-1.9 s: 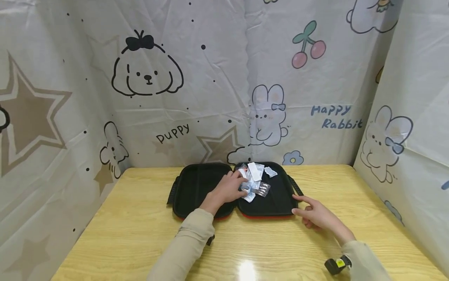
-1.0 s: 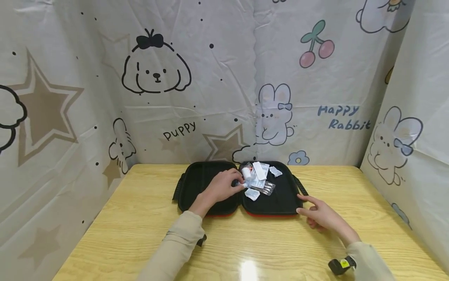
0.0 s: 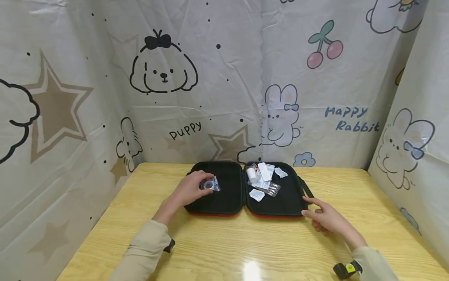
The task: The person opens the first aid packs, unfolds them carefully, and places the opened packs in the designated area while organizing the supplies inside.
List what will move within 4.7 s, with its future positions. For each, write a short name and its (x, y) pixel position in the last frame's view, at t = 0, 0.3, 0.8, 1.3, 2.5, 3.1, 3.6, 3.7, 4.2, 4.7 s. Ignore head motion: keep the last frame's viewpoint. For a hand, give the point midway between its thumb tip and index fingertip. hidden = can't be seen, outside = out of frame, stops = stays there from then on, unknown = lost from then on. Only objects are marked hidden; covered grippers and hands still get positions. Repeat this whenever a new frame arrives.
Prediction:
small tape roll in clear wrapper: (210, 185) (200, 188) (188, 192) (195, 200) (218, 205) (226, 205) stops
left hand: (213, 183) (204, 186) (193, 191) (198, 198) (209, 187) (211, 184) (222, 175) (226, 173) (242, 167) (249, 167)

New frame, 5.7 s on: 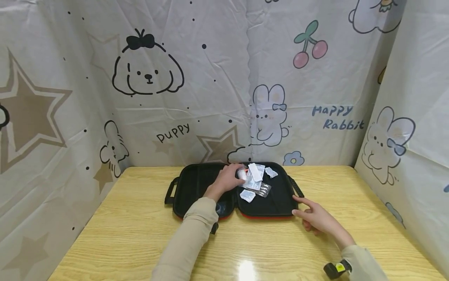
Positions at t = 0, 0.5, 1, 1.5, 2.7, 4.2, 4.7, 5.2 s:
white gauze roll in clear wrapper: (242, 174) (240, 173) (234, 171) (225, 177) (194, 191) (192, 201) (196, 202) (198, 203)
left hand: (243, 173) (242, 172) (235, 169) (226, 174) (196, 189) (193, 197) (195, 192) (197, 193)

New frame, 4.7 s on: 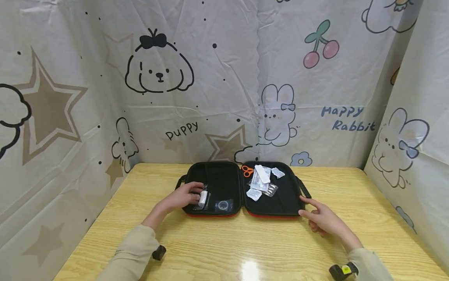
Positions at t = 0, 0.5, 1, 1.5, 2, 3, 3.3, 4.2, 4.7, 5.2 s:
white gauze roll in clear wrapper: (203, 199) (205, 200) (212, 201) (216, 200) stops
left hand: (202, 190) (204, 190) (207, 189) (209, 189) (213, 190) (226, 176) (238, 171) (258, 168) (260, 166) (259, 171)

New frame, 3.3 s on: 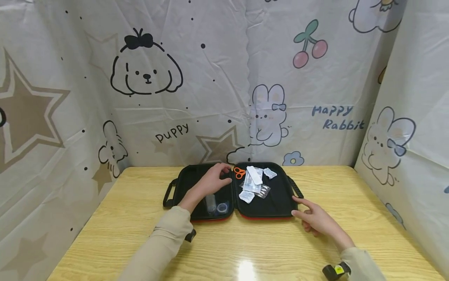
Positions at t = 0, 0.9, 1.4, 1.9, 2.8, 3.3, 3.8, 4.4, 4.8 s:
white adhesive bandage strip: (254, 175) (255, 175) (255, 176) (256, 178) (254, 170) (235, 165) (212, 167) (191, 175) (182, 181)
left hand: (230, 173) (251, 169) (253, 167) (251, 172) (248, 169) (230, 168) (209, 168) (188, 176) (179, 181)

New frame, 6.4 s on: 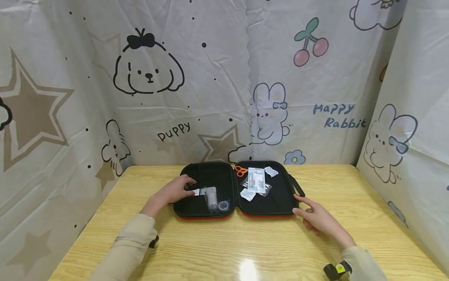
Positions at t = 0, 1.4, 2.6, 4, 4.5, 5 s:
flat white and blue printed packet: (256, 180) (256, 180) (256, 180) (262, 179) (263, 178) (271, 177)
left hand: (196, 187) (221, 174) (248, 170) (256, 183) stops

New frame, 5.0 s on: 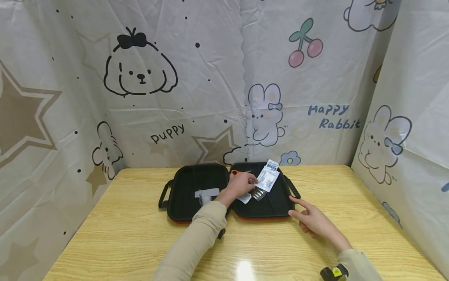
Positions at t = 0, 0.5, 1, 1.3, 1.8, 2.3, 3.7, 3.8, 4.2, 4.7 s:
flat white and blue printed packet: (267, 179) (266, 176) (263, 174) (254, 172) (238, 167) (208, 171) (182, 185) (185, 185) (195, 183) (205, 184)
left hand: (254, 183) (255, 178) (249, 173) (243, 168) (225, 161) (196, 164) (170, 177) (172, 177) (183, 175) (192, 176)

